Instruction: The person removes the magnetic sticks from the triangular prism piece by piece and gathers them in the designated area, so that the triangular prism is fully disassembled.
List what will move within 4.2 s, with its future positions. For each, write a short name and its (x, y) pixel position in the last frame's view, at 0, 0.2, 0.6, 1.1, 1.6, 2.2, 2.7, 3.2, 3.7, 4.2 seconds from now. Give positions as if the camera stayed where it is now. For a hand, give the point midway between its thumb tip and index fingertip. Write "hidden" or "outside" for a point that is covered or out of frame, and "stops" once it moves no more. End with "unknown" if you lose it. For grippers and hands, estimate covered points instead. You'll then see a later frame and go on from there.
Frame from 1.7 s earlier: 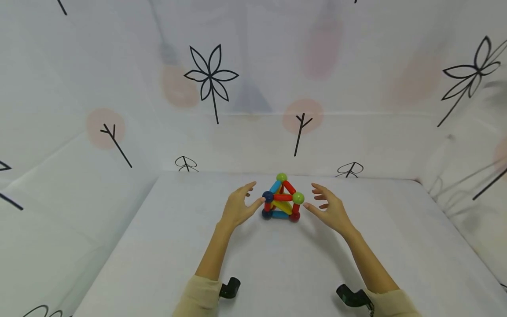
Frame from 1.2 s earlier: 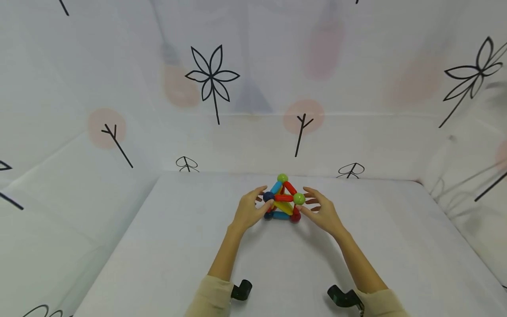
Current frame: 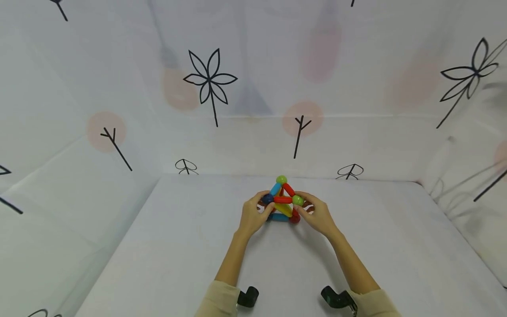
multicolored magnetic triangular prism: (282, 204) (282, 204) (281, 206) (280, 217) (279, 220) (278, 223) stops
red magnetic stick: (283, 200) (283, 200) (282, 202) (284, 211) (283, 215) stops
red magnetic stick: (288, 189) (288, 189) (288, 191) (283, 199) (282, 202) stops
left hand: (279, 199) (279, 199) (279, 201) (284, 208) (287, 203) (292, 208) (292, 209) (294, 210) (290, 214) (291, 217)

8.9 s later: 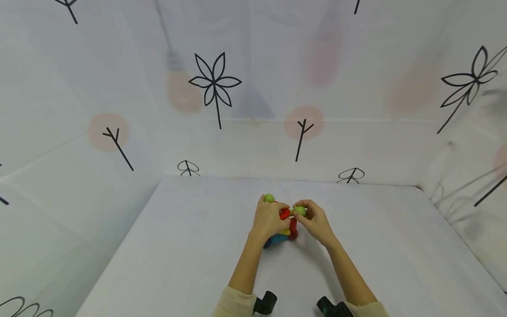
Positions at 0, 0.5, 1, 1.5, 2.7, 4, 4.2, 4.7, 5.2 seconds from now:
green magnetic ball: (299, 211) (300, 212) (303, 212) (312, 206) (318, 196) (311, 189) stops
left hand: (296, 214) (296, 213) (294, 210) (278, 213) (273, 238) (273, 238) (274, 238) (274, 237) (272, 220)
right hand: (302, 211) (304, 211) (310, 207) (317, 202) (327, 196) (320, 189) (322, 190) (326, 196) (318, 202)

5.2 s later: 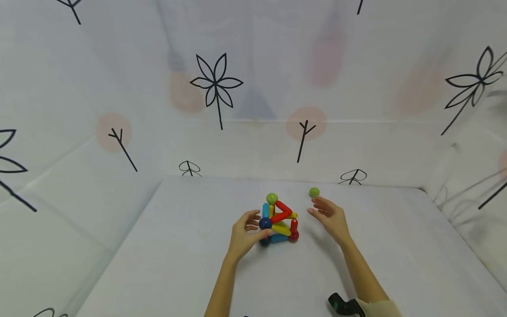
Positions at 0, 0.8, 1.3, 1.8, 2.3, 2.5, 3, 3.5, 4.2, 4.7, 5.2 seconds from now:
red magnetic stick: (280, 217) (279, 216) (279, 216) (279, 219) (280, 221) (280, 221) (283, 218) (304, 214) (342, 206) (341, 199) (340, 198)
right hand: (320, 204) (295, 218) (289, 217) (289, 219) (287, 222) (287, 222) (290, 220) (312, 216) (350, 207) (353, 200) (353, 200)

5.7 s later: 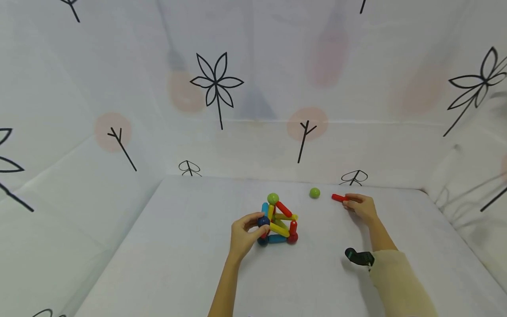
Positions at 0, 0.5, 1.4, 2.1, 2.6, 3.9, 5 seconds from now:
multicolored magnetic triangular prism: (276, 224) (277, 224) (278, 225) (280, 233) (280, 237) (281, 241) (282, 241)
right hand: (354, 199) (357, 200) (306, 208) (294, 217) (291, 220) (291, 216) (300, 211)

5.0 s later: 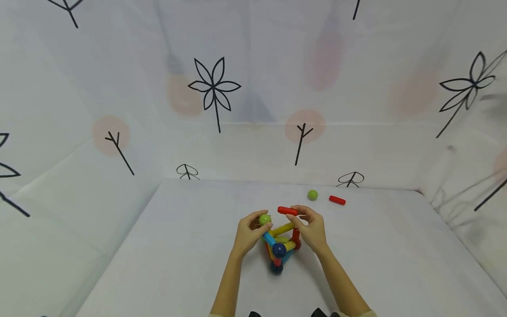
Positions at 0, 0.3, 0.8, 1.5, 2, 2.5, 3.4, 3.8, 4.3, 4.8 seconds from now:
red magnetic stick: (288, 211) (299, 210) (332, 213) (344, 210) (343, 206) stops
right hand: (298, 212) (310, 211) (342, 214) (355, 210) (355, 206) (356, 206) (359, 204) (356, 209) (313, 216) (295, 228)

